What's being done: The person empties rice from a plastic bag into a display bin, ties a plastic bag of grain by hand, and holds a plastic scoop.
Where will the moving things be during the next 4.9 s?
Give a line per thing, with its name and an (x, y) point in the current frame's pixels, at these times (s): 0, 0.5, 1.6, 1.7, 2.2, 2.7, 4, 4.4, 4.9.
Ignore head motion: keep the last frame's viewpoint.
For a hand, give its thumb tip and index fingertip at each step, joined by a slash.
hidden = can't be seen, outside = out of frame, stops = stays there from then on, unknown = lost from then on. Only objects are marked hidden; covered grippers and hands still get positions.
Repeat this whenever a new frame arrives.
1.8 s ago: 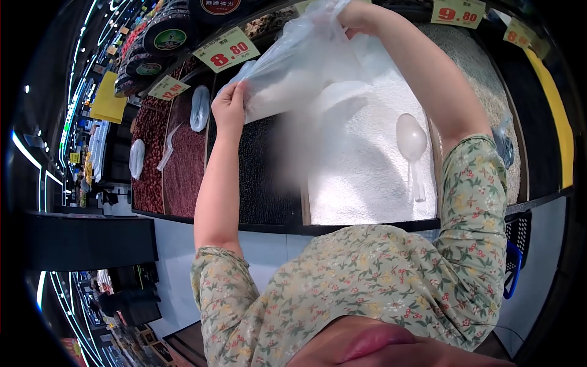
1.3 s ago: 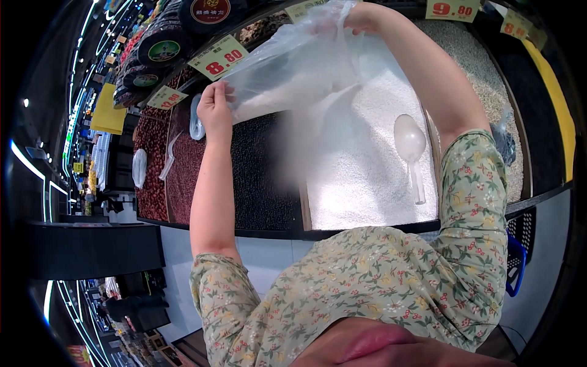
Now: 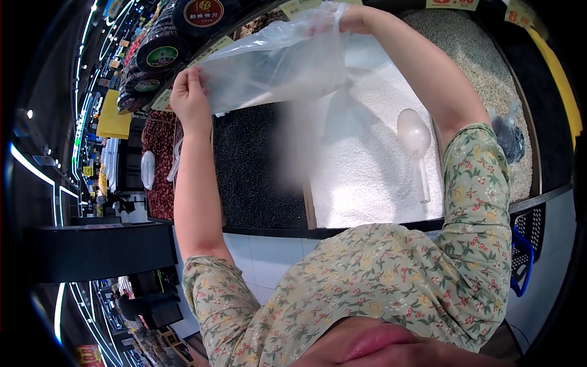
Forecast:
clear plastic bag for white rice: (277, 62) (270, 63) (257, 81) (254, 85) (257, 109) (275, 126) (329, 214) (283, 217) (293, 227)
left hand: (193, 68)/(202, 70) (183, 59)/(192, 61) (164, 71)/(170, 71) (162, 76)/(167, 79) (193, 121)/(198, 115) (198, 159)/(172, 147) (325, 280)/(336, 255) (234, 233)/(245, 221) (255, 236)/(258, 224)
right hand: (312, 35)/(305, 35) (314, 37)/(304, 37) (308, 55)/(298, 50) (308, 52)/(297, 49) (307, 65)/(290, 63) (289, 96)/(284, 94) (338, 187)/(347, 172) (328, 214)/(323, 208) (315, 252)/(319, 210)

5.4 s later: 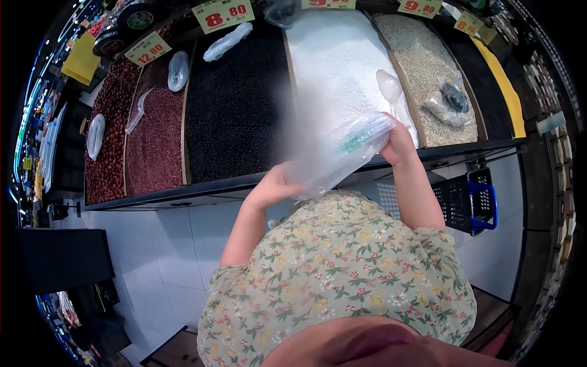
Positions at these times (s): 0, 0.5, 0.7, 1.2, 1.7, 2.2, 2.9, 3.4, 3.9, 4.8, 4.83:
clear plastic bag for white rice: (341, 154) (272, 169) (300, 150) (362, 33) (342, 17) stops
left hand: (305, 187)/(307, 167) (227, 172)/(225, 166) (253, 175)/(247, 161) (284, 151)/(285, 147) (312, 161)/(311, 157) (358, 127)/(357, 124) (384, 161)/(382, 156) (382, 167)/(380, 162) (398, 167)/(393, 167) (429, 147)/(426, 148) (430, 146)/(426, 148)
right hand: (378, 118)/(373, 114) (320, 159)/(317, 150) (349, 125)/(344, 120) (394, 42)/(391, 41) (378, 19)/(382, 18) (425, 115)/(421, 109) (427, 142)/(428, 136) (432, 146)/(431, 144) (444, 157)/(445, 152) (464, 85)/(463, 77) (465, 85)/(463, 78)

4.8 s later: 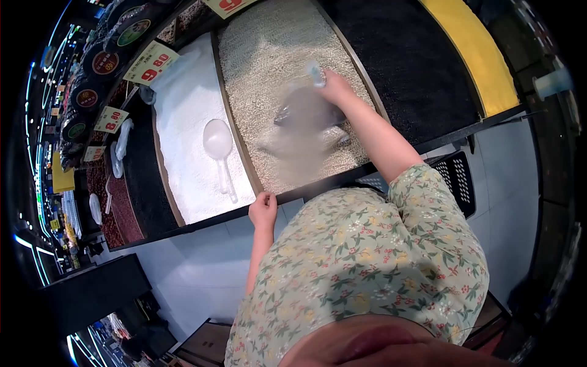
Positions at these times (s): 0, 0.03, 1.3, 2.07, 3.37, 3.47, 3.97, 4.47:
knotted bag of black grain: (310, 106) (310, 106) (429, 74) (435, 85) stops
right hand: (312, 87)/(318, 68) (312, 87)/(318, 69) (451, 65)/(456, 64) (421, 110)/(422, 108) (414, 113)/(415, 110) (415, 113)/(416, 110) (412, 100)/(415, 100) (248, 106)/(240, 99)

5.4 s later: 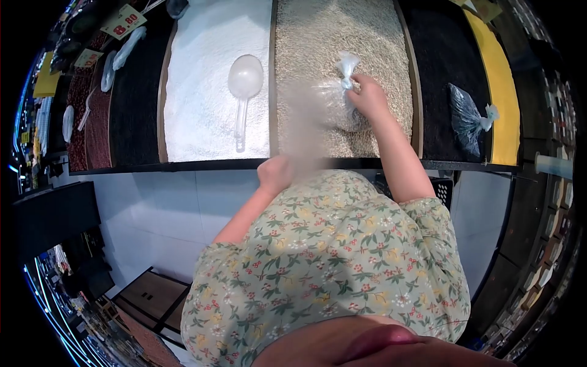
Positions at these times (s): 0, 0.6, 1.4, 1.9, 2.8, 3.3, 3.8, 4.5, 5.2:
clear bag of beige grain: (339, 101) (336, 102) (329, 122) (337, 124) (337, 142) (334, 144) (332, 145) (328, 149) (329, 149)
left hand: (291, 164)/(288, 165) (292, 153)/(291, 148) (342, 141)/(340, 124) (353, 144)/(356, 134) (351, 151)/(346, 140) (345, 151)/(340, 143) (344, 161)/(341, 154) (335, 161)/(332, 155) (335, 155)/(333, 145)
right hand: (351, 89)/(355, 79) (348, 88)/(349, 87) (345, 135)/(346, 128) (348, 140)/(349, 130) (353, 136)/(349, 128) (347, 141)/(345, 130) (344, 145)/(344, 133) (343, 149)/(342, 136) (348, 150)/(343, 139)

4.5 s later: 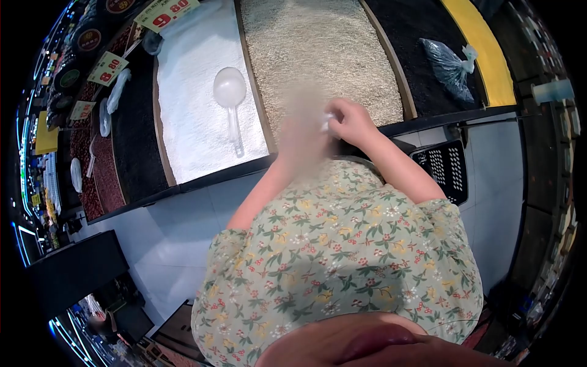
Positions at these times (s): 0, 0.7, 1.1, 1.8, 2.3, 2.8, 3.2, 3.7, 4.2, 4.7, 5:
clear bag of beige grain: (317, 128) (317, 126) (312, 126) (322, 134) (311, 144) (305, 116) (314, 102) (332, 99) (326, 94) (340, 104) (338, 102)
left hand: (324, 135)/(320, 129) (320, 126)/(315, 117) (314, 114)/(313, 95) (322, 137)/(319, 117) (310, 139)/(312, 125) (299, 120)/(308, 104) (322, 127)/(317, 106) (284, 117)/(284, 113) (298, 126)/(296, 122) (301, 141)/(299, 130) (306, 135)/(303, 128)
right hand: (331, 123)/(327, 112) (337, 123)/(329, 114) (330, 132)/(320, 120) (320, 136)/(314, 125) (341, 121)/(336, 113) (329, 131)/(324, 115) (344, 113)/(338, 100) (406, 82)/(406, 80) (360, 121)/(360, 100) (351, 124)/(347, 119) (353, 116)/(345, 111)

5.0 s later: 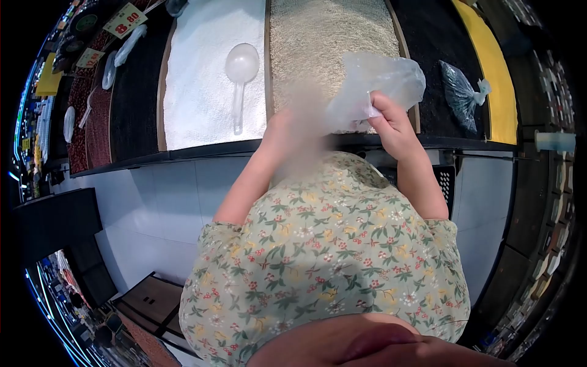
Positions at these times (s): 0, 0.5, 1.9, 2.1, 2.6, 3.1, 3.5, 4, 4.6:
clear bag of beige grain: (353, 99) (336, 120) (310, 69) (325, 86) (337, 88) (344, 84) (341, 77) (321, 66) (299, 41)
left hand: (313, 125)/(312, 118) (310, 116)/(310, 113) (255, 63)/(255, 66) (269, 72)/(267, 72) (308, 112)/(296, 107) (307, 103)/(302, 103) (305, 89)/(297, 95) (263, 66)/(265, 79) (236, 16)/(240, 33)
right hand: (366, 115)/(359, 109) (309, 136)/(311, 121) (356, 23)/(342, 30) (369, 40)/(361, 42) (398, 58)/(391, 56) (400, 67)/(398, 63) (401, 60)/(402, 52) (380, 52)/(377, 46) (356, 42)/(353, 40)

